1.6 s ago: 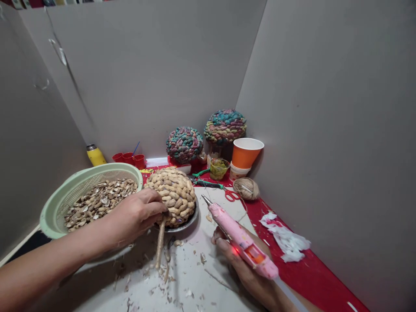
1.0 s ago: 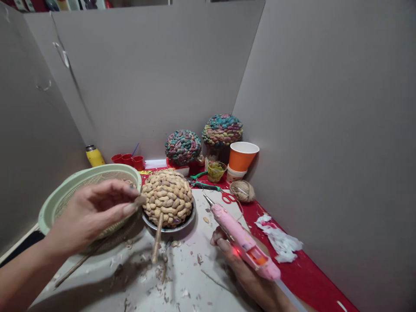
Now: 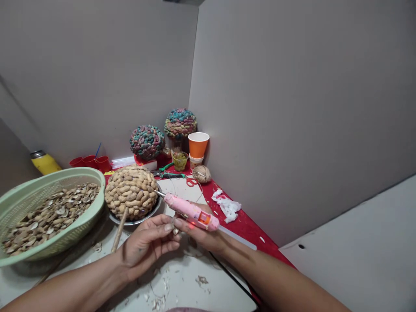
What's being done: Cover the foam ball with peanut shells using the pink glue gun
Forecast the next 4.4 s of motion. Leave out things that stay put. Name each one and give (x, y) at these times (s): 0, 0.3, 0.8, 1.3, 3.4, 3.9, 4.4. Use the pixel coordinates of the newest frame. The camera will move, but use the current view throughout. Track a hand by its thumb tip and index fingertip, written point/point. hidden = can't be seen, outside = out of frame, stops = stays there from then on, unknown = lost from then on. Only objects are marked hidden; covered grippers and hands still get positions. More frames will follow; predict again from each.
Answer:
pink glue gun: (191, 212) (197, 203) (189, 209) (187, 210) hidden (200, 219) (198, 220)
peanut shell piece: (175, 228) (174, 227) (170, 221) (169, 222) (163, 214) (158, 209) (159, 209)
left hand: (174, 227)/(176, 224) (172, 226)/(172, 221) (172, 222)/(168, 217) (171, 224)/(166, 220) (162, 213)/(160, 207) (158, 207)/(153, 202) (159, 207)/(154, 199)
right hand: (173, 219)/(181, 225) (179, 210)/(184, 220) (173, 215)/(183, 223) (171, 217)/(181, 224) unknown

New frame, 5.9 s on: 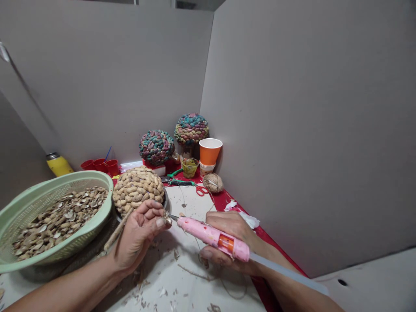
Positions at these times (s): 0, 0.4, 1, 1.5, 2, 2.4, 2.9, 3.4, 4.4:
pink glue gun: (212, 237) (212, 238) (213, 241) (212, 240) (212, 241) (213, 236) (195, 217) stops
peanut shell piece: (167, 220) (166, 217) (165, 215) (166, 217) (165, 216) (164, 218) outside (78, 255) (109, 215)
left hand: (166, 218)/(160, 207) (166, 217)/(158, 206) (164, 215)/(157, 206) (168, 218)/(160, 208) (168, 217)/(159, 206) (166, 217)/(156, 206) outside (70, 266)/(55, 264) (112, 216)/(110, 218)
right hand: (198, 248)/(219, 246) (199, 251)/(219, 248) (200, 253)/(219, 250) (201, 253)/(219, 251) (201, 254)/(218, 253) (201, 249)/(221, 246) (198, 224)/(204, 218) (186, 211)/(185, 206) (135, 239)/(125, 236)

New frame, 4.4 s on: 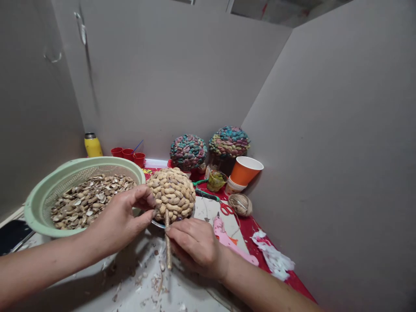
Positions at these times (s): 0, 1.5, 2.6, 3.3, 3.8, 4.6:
peanut shell piece: (154, 209) hidden (166, 211) stops
left hand: (156, 211)/(156, 213) (172, 212)/(175, 219) (164, 234)/(173, 227) (163, 232)/(172, 225) (149, 231)/(161, 216) (159, 220)/(163, 197)
right hand: (172, 241)/(164, 235) (182, 237)/(177, 232) (173, 215)/(169, 215) (171, 213)/(170, 219) (188, 215)/(179, 212) (179, 215)/(172, 213)

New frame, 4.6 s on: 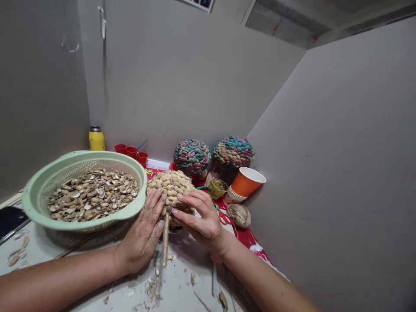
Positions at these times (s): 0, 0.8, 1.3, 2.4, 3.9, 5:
right hand: (181, 219)/(174, 215) (181, 218)/(173, 214) (185, 220)/(178, 216) (180, 217)/(174, 215) (190, 214)/(198, 191) (176, 213)/(192, 181)

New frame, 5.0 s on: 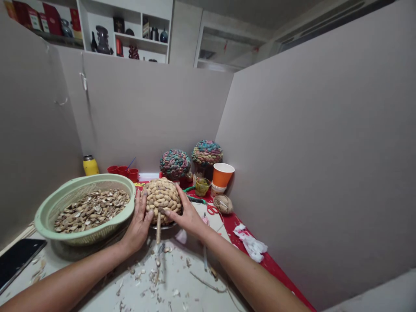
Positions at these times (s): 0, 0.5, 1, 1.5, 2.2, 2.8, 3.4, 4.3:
peanut-shell-covered foam ball on a stick: (161, 201) (162, 201) (162, 201) (162, 201) (162, 201) (161, 202) (169, 188) (170, 162)

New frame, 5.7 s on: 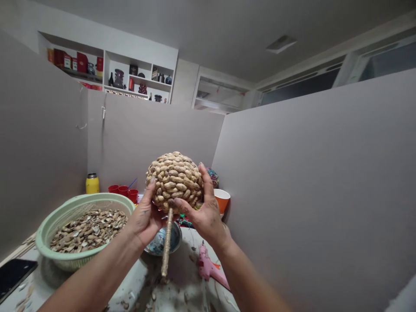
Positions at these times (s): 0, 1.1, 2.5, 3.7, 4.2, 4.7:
peanut-shell-covered foam ball on a stick: (175, 183) (174, 184) (157, 171) (144, 159) (174, 190) (166, 216)
left hand: (157, 179)/(166, 180) (157, 181)/(168, 182) (145, 177)/(165, 174) (122, 169)/(129, 156) (162, 189)/(156, 180) (157, 218)/(151, 207)
right hand: (174, 198)/(200, 165) (171, 200)/(200, 165) (189, 199)/(202, 171) (175, 203)/(181, 185) (185, 199)/(194, 170) (179, 209)/(178, 198)

